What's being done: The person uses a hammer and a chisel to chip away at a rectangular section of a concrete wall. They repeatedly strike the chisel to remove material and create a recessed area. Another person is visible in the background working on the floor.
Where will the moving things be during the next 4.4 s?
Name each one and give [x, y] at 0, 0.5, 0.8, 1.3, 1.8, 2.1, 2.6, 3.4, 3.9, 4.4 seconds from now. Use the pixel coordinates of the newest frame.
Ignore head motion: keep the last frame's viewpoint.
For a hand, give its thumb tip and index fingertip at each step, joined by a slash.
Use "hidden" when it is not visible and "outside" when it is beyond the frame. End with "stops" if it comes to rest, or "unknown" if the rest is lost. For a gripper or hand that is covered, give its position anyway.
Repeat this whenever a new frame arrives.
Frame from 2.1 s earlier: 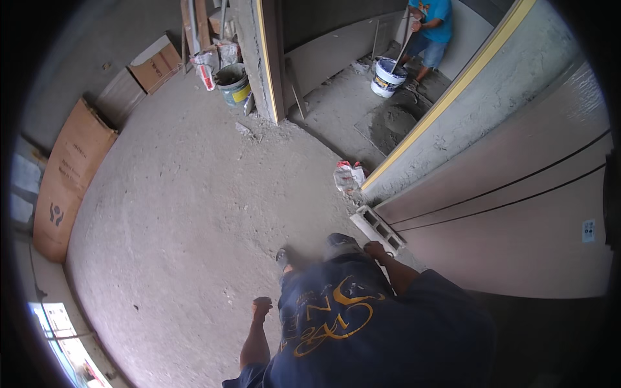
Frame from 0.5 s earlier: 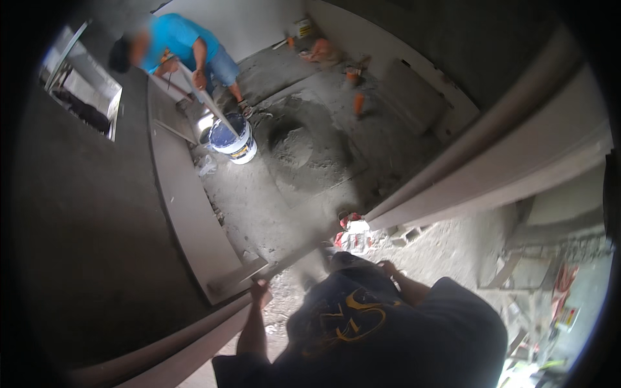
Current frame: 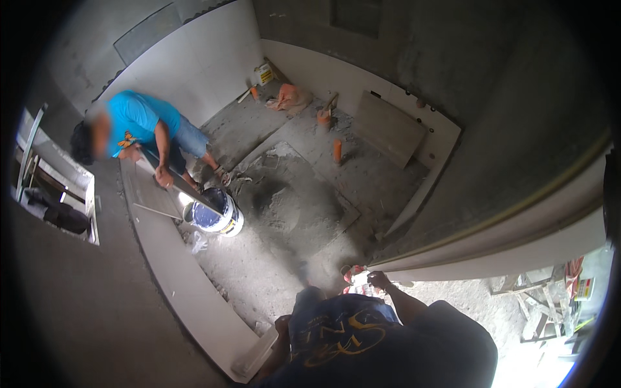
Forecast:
left hand: [290, 319]/[288, 321] [277, 227]/[278, 230] [286, 211]/[288, 213] [295, 133]/[294, 138] [303, 113]/[303, 117] [303, 93]/[304, 96] [297, 99]/[296, 104] [305, 102]/[303, 105] stops
right hand: [363, 279]/[362, 278] [367, 247]/[367, 249] [365, 225]/[364, 227] [379, 141]/[380, 144] [377, 150]/[377, 153] [368, 133]/[369, 136] [363, 102]/[365, 105] [318, 102]/[325, 108] [318, 109]/[324, 114] [317, 109]/[317, 111]

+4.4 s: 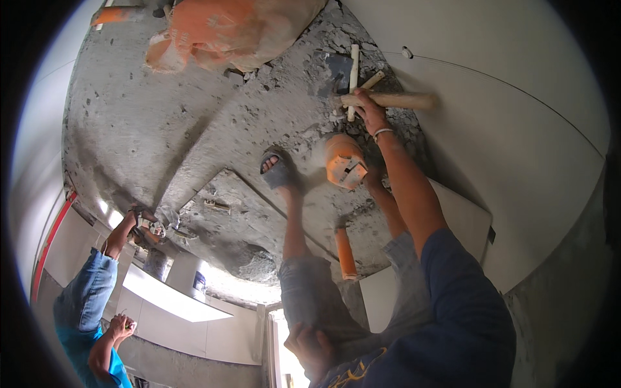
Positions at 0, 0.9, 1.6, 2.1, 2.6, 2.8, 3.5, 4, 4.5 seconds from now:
claw hammer with wooden handle: [384, 100] [325, 285] [328, 313] outside hidden hidden hidden hidden hidden
chisel with white pipe handle: [353, 82] [353, 82] [366, 133] [471, 353] hidden hidden hidden hidden hidden
left hand: [318, 333]/[309, 327] [307, 247]/[309, 251] [302, 271]/[309, 264] outside unknown
right hand: [356, 94]/[353, 92] [339, 234]/[322, 217] [378, 155]/[383, 140] [443, 380]/[469, 348] unknown

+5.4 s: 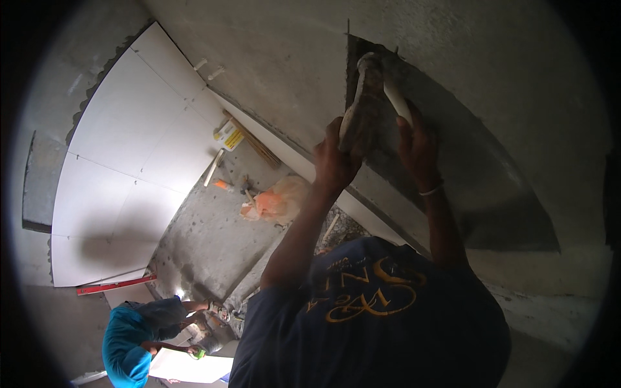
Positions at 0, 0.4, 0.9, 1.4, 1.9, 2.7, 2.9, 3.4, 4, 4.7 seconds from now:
claw hammer with wooden handle: [359, 114] [352, 117] [343, 140] [363, 104] [336, 117] [356, 221] [366, 219] [395, 198] [375, 147] [392, 147]
chisel with white pipe handle: [394, 94] [394, 92] [389, 89] [401, 94] [396, 86] [393, 106] [400, 91] [401, 69] [402, 69] [408, 65]
left hand: [355, 146]/[347, 126] [353, 141]/[349, 123] [361, 138]/[347, 112] [366, 142]/[350, 125] [352, 145]/[326, 118] [367, 239]/[364, 236] [370, 236]/[365, 225] [377, 202]/[366, 186] [371, 152]/[351, 143] [379, 148]/[365, 141]
right hand: [399, 120]/[404, 101] [402, 119]/[408, 101] [403, 116]/[410, 100] [406, 117]/[414, 102] [404, 115]/[412, 102] [400, 139]/[402, 125] [399, 124]/[399, 110] [397, 100]/[398, 99] [387, 101]/[388, 86] [390, 115]/[399, 94]

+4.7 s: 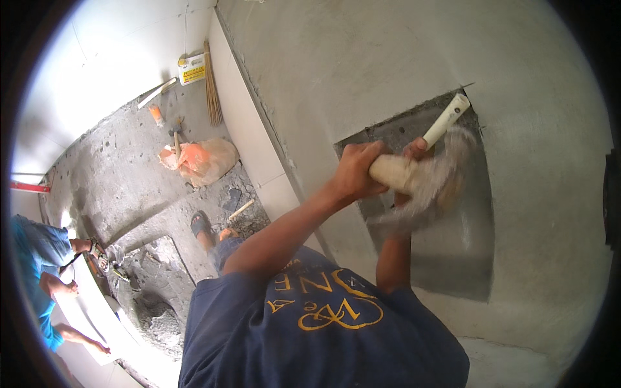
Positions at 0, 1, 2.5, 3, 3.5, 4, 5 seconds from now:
claw hammer with wooden handle: [408, 177] [355, 191] [323, 96] [402, 149] [438, 104] [346, 161] [356, 110]
chisel with white pipe handle: [443, 122] [449, 123] [428, 131] [419, 115] [412, 117] [401, 124] [411, 115]
left hand: [395, 171]/[386, 158] [355, 204]/[353, 186] [286, 79]/[338, 69] [365, 123]/[416, 151] [420, 92]/[459, 125] [325, 179]/[336, 153] [360, 142]/[349, 116]
right hand: [402, 146]/[418, 136] [432, 141]/[425, 142] [401, 138]/[406, 128] [386, 116]/[389, 114] [391, 119]/[394, 113] [377, 150]/[392, 146] [396, 135]/[406, 129]

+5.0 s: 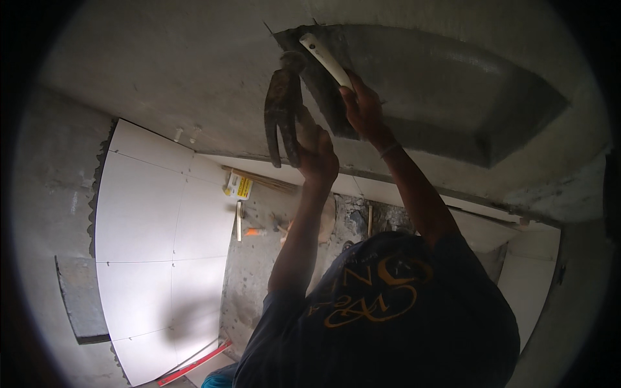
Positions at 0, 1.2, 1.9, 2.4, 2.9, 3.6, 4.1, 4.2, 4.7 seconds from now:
claw hammer with wooden handle: [296, 121] [331, 89] [323, 89] [289, 131] [328, 93] [351, 245] [356, 279] [359, 278] [366, 233]
chisel with white pipe handle: [328, 63] [350, 61] [346, 59] [333, 57] [344, 52] [406, 238] [411, 218] [412, 206] [396, 138]
left hand: [323, 131]/[302, 126] [347, 121]/[326, 105] [335, 118]/[314, 106] [326, 120]/[307, 114] [351, 114]/[327, 110] [362, 243]/[363, 246] [360, 271]/[360, 274] [362, 270]/[362, 271] [363, 223]/[366, 222]
right hand: [340, 87]/[343, 71] [360, 80]/[359, 64] [358, 81]/[357, 66] [354, 78]/[355, 65] [359, 74]/[361, 62] [411, 256]/[410, 253] [411, 251]/[411, 238] [412, 235]/[408, 223] [418, 156]/[402, 145]

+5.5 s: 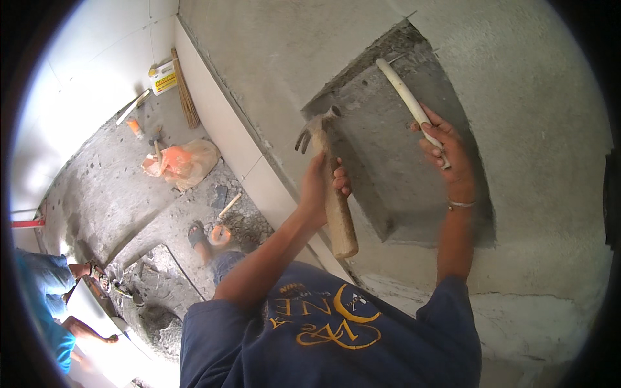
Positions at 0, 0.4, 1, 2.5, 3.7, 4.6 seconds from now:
claw hammer with wooden handle: [330, 179] [357, 167] [355, 149] [371, 134] [352, 167] [338, 182]
chisel with white pipe handle: [414, 110] [408, 109] [407, 107] [412, 98] [405, 105] [400, 129]
left hand: [320, 151]/[337, 160] [345, 136]/[359, 144] [344, 125]/[359, 132] [356, 104]/[372, 114] [341, 143]/[353, 149] [333, 151]/[342, 162]
right hand: [426, 123]/[416, 104] [421, 121]/[412, 103] [418, 118]/[411, 101] [423, 108]/[413, 92] [424, 125]/[412, 110] [427, 146]/[432, 134]

